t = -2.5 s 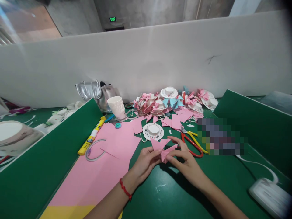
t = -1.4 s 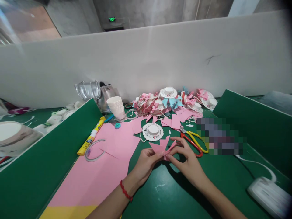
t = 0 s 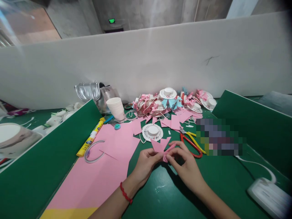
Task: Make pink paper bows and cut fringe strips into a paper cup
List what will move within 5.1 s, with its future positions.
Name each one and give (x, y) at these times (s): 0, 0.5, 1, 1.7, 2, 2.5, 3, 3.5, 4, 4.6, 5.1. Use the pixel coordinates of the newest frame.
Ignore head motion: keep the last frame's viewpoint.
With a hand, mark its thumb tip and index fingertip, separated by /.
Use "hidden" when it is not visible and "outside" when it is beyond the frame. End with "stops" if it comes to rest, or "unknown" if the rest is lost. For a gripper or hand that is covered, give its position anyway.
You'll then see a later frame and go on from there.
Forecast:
pink paper bow: (163, 150) (170, 174) (162, 148) (156, 153) (157, 155) (160, 156) (161, 158) (163, 160) (161, 158) (162, 159) (158, 153)
left hand: (165, 153)/(165, 155) (171, 175)/(172, 177) (160, 150)/(162, 146) (161, 151)/(158, 152) (162, 154)/(160, 155) (165, 158)/(165, 161) (167, 160)/(166, 164) (170, 164)/(169, 167) (168, 162)/(167, 165) (169, 164)/(168, 167) (165, 156)/(164, 160)
right hand: (166, 155)/(166, 160) (168, 158)/(167, 162) (174, 146)/(176, 147) (165, 162)/(160, 163) (165, 157)/(165, 164) (166, 161)/(170, 167) (167, 163)/(171, 168) (170, 167)/(172, 170) (167, 162)/(170, 167) (166, 163)/(171, 169) (165, 156)/(168, 163)

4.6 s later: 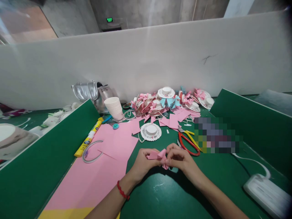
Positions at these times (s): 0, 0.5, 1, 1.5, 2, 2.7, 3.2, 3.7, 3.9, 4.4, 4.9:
pink paper bow: (160, 158) (156, 152) stops
thin roll of white tape: (93, 151) (93, 151) (93, 151) (93, 151) (93, 151) (84, 158) (85, 148) (111, 148) (135, 160) (151, 172) (141, 164)
small pink paper sheet: (117, 141) (117, 141) (117, 141) (117, 141) (117, 141) (113, 143) (122, 136) (114, 135) stops
left hand: (167, 162)/(165, 166) (163, 154)/(162, 158) (164, 155)/(163, 157) (164, 155)/(163, 156) (162, 152)/(161, 154) (97, 156)/(96, 160) (107, 150)/(103, 151) (118, 148)/(121, 138) (140, 169)/(149, 158) (155, 190)/(149, 180) (148, 182)/(147, 186)
right hand: (164, 161)/(169, 167) (163, 155)/(165, 161) (163, 155)/(165, 159) (163, 154)/(164, 159) (167, 149)/(168, 153) (166, 151)/(167, 155) (152, 172)/(145, 171) (116, 183)/(105, 176) (147, 164)/(140, 167) (159, 148)/(152, 159) (154, 163)/(151, 165)

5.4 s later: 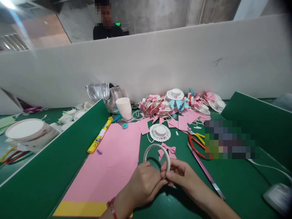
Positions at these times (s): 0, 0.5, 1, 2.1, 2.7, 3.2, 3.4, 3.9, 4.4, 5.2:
pink paper bow: (167, 151) (167, 151) (167, 151) (167, 151) (167, 151) (167, 151) (167, 151) (167, 151) (167, 151) (160, 153)
thin roll of white tape: (157, 161) (167, 164) (157, 162) (155, 160) (153, 156) (152, 155) (153, 153) (157, 157) (156, 154) (112, 143)
left hand: (165, 179)/(164, 184) (162, 181)/(164, 179) (166, 179)/(163, 181) (166, 172)/(167, 179) (161, 169)/(167, 162) (160, 168)/(165, 168) (160, 168)/(165, 172) (162, 166)/(162, 181) (150, 158)/(154, 164) (120, 146)/(123, 145)
right hand: (166, 176)/(163, 168) (178, 151)/(175, 157) (167, 163)/(163, 163) (171, 171)/(160, 165) (170, 166)/(166, 160) (167, 169)/(164, 170) (168, 170)/(165, 173) (169, 176)/(163, 181) (169, 186)/(165, 189) (160, 144)/(159, 138)

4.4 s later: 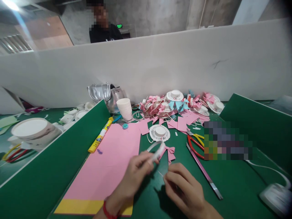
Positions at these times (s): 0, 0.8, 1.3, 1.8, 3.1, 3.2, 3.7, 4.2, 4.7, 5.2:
pink paper bow: (168, 152) (159, 153) (152, 159) (158, 169) (162, 162) (162, 162) (162, 162) (161, 162) (161, 163) (162, 164)
thin roll of white tape: (155, 153) (113, 143) stops
left hand: (149, 156)/(153, 163) (121, 145)/(123, 145) (151, 155)/(156, 153) unknown
right hand: (167, 183)/(163, 186) (159, 144)/(159, 139) (155, 157)/(158, 139) (159, 164)/(164, 144) (165, 156)/(165, 160) (165, 156)/(165, 161) (166, 155)/(166, 161) (166, 156)/(166, 161) (165, 157)/(165, 163) (165, 158)/(165, 164)

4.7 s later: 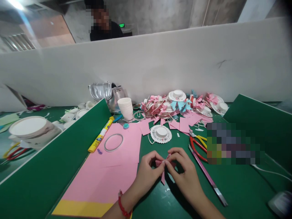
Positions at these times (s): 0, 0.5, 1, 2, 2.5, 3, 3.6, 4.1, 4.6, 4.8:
left hand: (167, 163)/(165, 166) (164, 164)/(163, 168) (163, 165)/(164, 168) (164, 164)/(161, 159) (163, 166)/(161, 162) (167, 162)/(157, 157) (167, 160)/(156, 156) (167, 159)/(155, 156) (167, 163)/(157, 159) (167, 162)/(158, 159)
right hand: (168, 160)/(167, 166) (168, 160)/(167, 167) (167, 162)/(170, 169) (167, 161)/(174, 164) (167, 163)/(173, 166) (170, 162)/(169, 161) (169, 161)/(169, 163) (169, 162)/(164, 166) (169, 162)/(166, 169) (169, 162)/(166, 167)

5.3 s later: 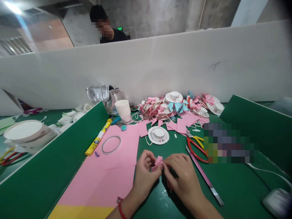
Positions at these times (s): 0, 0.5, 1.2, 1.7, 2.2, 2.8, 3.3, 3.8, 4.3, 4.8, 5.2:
pink paper bow: (161, 165) (161, 167) (156, 165) (153, 160) (152, 165) (156, 142) (159, 127) (168, 133) (171, 134) (172, 135) (165, 138)
white fringed paper cup hat: (159, 135) (159, 135) (159, 135) (159, 135) (159, 135) (156, 135) (154, 145) (161, 153) (158, 154) (162, 155) (161, 160)
left hand: (163, 162)/(154, 161) (161, 161)/(152, 159) (154, 156)/(147, 156) (151, 154)/(145, 154) (155, 161)/(152, 158) (153, 158)/(154, 160) (153, 152)/(153, 146) (155, 154)/(158, 147) (153, 153)/(155, 147) (165, 167)/(161, 147) (155, 162)/(160, 152)
right hand: (166, 164)/(163, 170) (170, 162)/(169, 165) (169, 125)/(169, 122) (154, 136)/(152, 134) (157, 159)/(155, 162) (150, 133)/(150, 126) (150, 149)/(162, 128) (162, 159)/(168, 135) (162, 160)/(172, 137) (162, 160)/(173, 138) (162, 166)/(167, 140)

